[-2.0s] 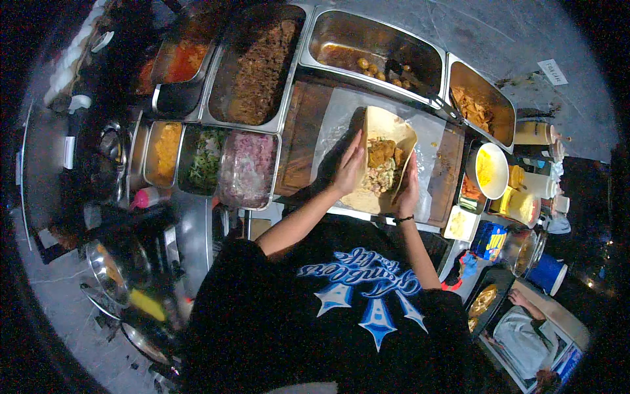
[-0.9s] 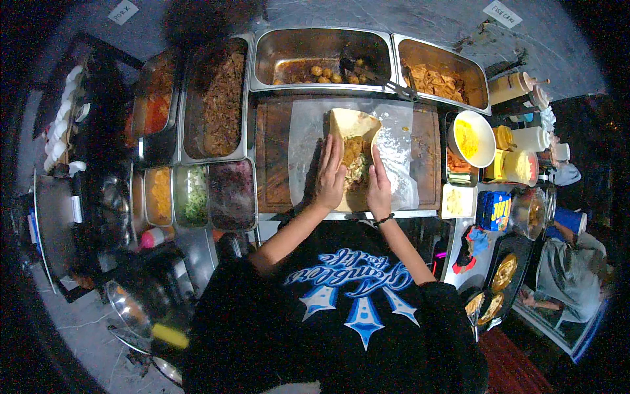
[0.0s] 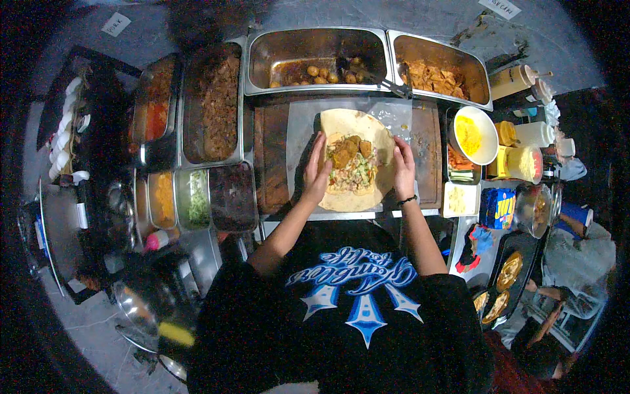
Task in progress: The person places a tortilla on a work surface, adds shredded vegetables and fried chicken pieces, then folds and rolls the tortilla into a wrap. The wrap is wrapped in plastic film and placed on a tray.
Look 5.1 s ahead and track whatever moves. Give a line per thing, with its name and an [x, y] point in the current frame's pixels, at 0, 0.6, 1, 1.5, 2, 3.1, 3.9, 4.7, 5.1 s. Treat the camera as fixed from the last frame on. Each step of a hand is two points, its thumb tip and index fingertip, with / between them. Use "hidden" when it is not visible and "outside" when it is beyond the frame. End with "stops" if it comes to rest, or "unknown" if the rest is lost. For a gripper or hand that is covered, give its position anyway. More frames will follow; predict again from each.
fried chicken piece: [341, 158] [338, 162] [336, 164] [336, 168] [346, 171] stops
fried chicken piece: [351, 146] [347, 150] [347, 153] [348, 170] [356, 170] stops
left hand: [329, 159]/[324, 136] [342, 171]/[335, 149] [342, 171]/[337, 155] [340, 176]/[337, 156] [359, 179]/[358, 159] [355, 179]/[353, 159] [359, 181]/[360, 166] stops
right hand: [394, 147]/[394, 138] [359, 162]/[343, 144] [355, 169]/[349, 144] [356, 182]/[354, 158] [357, 150]/[364, 137] [365, 177]/[367, 166] [375, 152]/[379, 146] [377, 139]/[379, 139] [375, 150]/[377, 145]

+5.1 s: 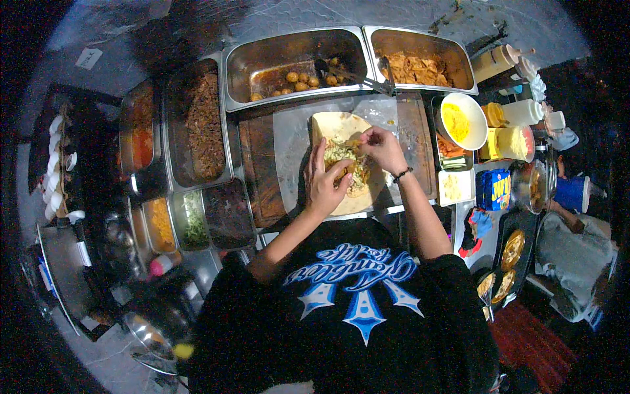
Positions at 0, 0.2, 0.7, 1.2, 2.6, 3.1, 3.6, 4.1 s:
fried chicken piece: [354, 145] [365, 162] [363, 166] [352, 167] stops
left hand: [350, 176]/[349, 162] [348, 175]/[348, 160] [347, 177]/[350, 160] [341, 174]/[335, 147] [310, 177]/[317, 166] [306, 200]/[328, 195] [310, 201]/[318, 197] [317, 204]/[321, 202]
right hand: [363, 146]/[365, 141] [374, 168]/[376, 161] [360, 189]/[358, 174] [384, 171]/[389, 160] [372, 185]/[357, 170] [369, 198]/[350, 193] [365, 198]/[351, 193] [362, 201]/[348, 196]

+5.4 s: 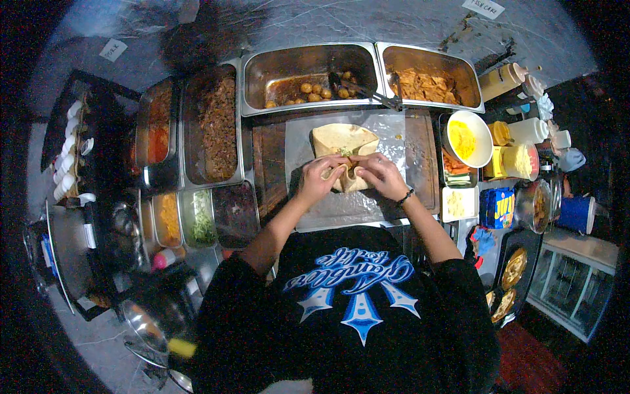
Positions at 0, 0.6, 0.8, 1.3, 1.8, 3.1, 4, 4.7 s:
flour tortilla wrap: [345, 160] [344, 151] [345, 150] [344, 150] [341, 150] [342, 148] [335, 181] [343, 183]
left hand: [343, 169]/[342, 162] [339, 142]/[332, 143] [339, 139]/[336, 136] [348, 176]/[339, 143] [350, 177]/[350, 138] [343, 163]/[342, 127] [360, 128]/[331, 113] [352, 207]/[325, 166]
right hand: [359, 175]/[354, 161] [355, 148]/[355, 145] [354, 147]/[354, 143] [353, 146]/[354, 144] [354, 145]/[352, 143] [347, 147]/[348, 135] [353, 203]/[340, 172] [355, 201]/[345, 170]

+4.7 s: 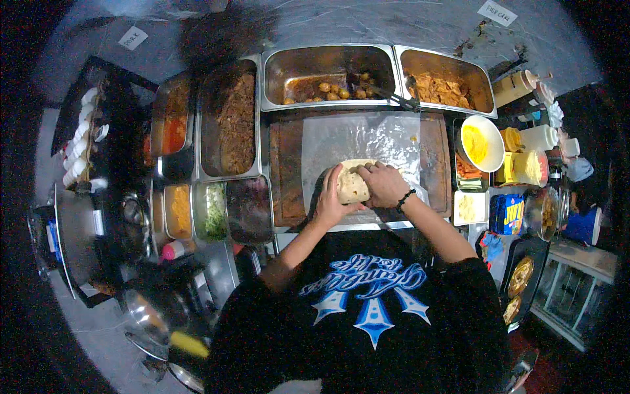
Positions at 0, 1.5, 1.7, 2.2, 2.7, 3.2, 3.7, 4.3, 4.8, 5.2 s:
flour tortilla wrap: [356, 182] [365, 178] [365, 178] [364, 176] [373, 178] [379, 179] [369, 180] [357, 184] stops
left hand: [364, 208]/[339, 164] [359, 200]/[367, 164] [360, 202]/[369, 163] [367, 203]/[389, 170] [377, 202]/[396, 169] [385, 204]/[401, 171] [368, 207]/[376, 167] [353, 206]/[360, 171] [346, 187]/[318, 177] [363, 199]/[338, 166]
right hand: [367, 201]/[359, 169] [372, 201]/[388, 165] [370, 200]/[387, 165] [391, 177]/[392, 173] [403, 172]/[406, 181] [408, 178]/[408, 171] [376, 206]/[378, 162] [373, 204]/[359, 178] stops

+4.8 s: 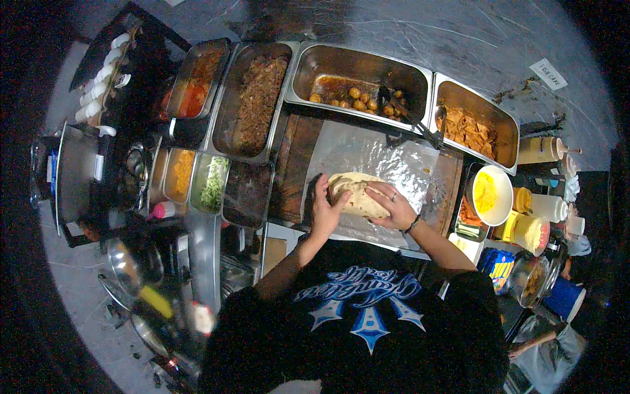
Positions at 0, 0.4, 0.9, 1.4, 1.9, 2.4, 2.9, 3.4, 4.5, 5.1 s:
flour tortilla wrap: [359, 195] [363, 196] [366, 197] [370, 195] [370, 193] [371, 186] [373, 183] [373, 181] [367, 195] [366, 198]
left hand: [349, 193]/[323, 175] [362, 211]/[349, 170] [354, 220]/[365, 183] [357, 214]/[367, 177] [356, 203]/[370, 175] [361, 201]/[373, 168] [360, 195]/[372, 163] [363, 194]/[373, 164] [383, 148]/[367, 134] [360, 207]/[374, 178]
right hand: [372, 220]/[366, 190] [372, 220]/[367, 192] [374, 220]/[370, 190] [374, 215]/[373, 182] [375, 210]/[377, 178] [370, 202]/[379, 175] [372, 195]/[380, 170] [375, 199]/[381, 167] [369, 213]/[373, 183] [368, 213]/[378, 187]

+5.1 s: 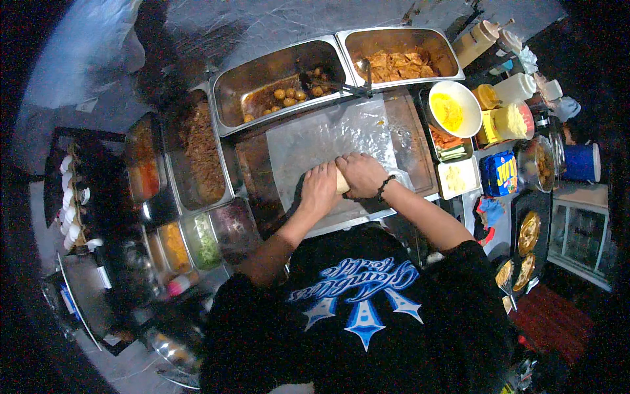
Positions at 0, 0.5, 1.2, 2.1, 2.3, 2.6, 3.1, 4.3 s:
left hand: [337, 192]/[332, 160] [344, 194]/[332, 160] [359, 195]/[359, 158] [356, 181]/[361, 158] [358, 179]/[361, 157] [361, 194]/[362, 161] [357, 188]/[360, 163] [322, 180]/[317, 169]
right hand: [347, 194]/[342, 166] [356, 192]/[348, 153] [372, 170]/[369, 166] [366, 169]/[367, 161] [364, 169]/[373, 157] [381, 177]/[378, 164] [370, 168]/[363, 158] [349, 171]/[345, 163]

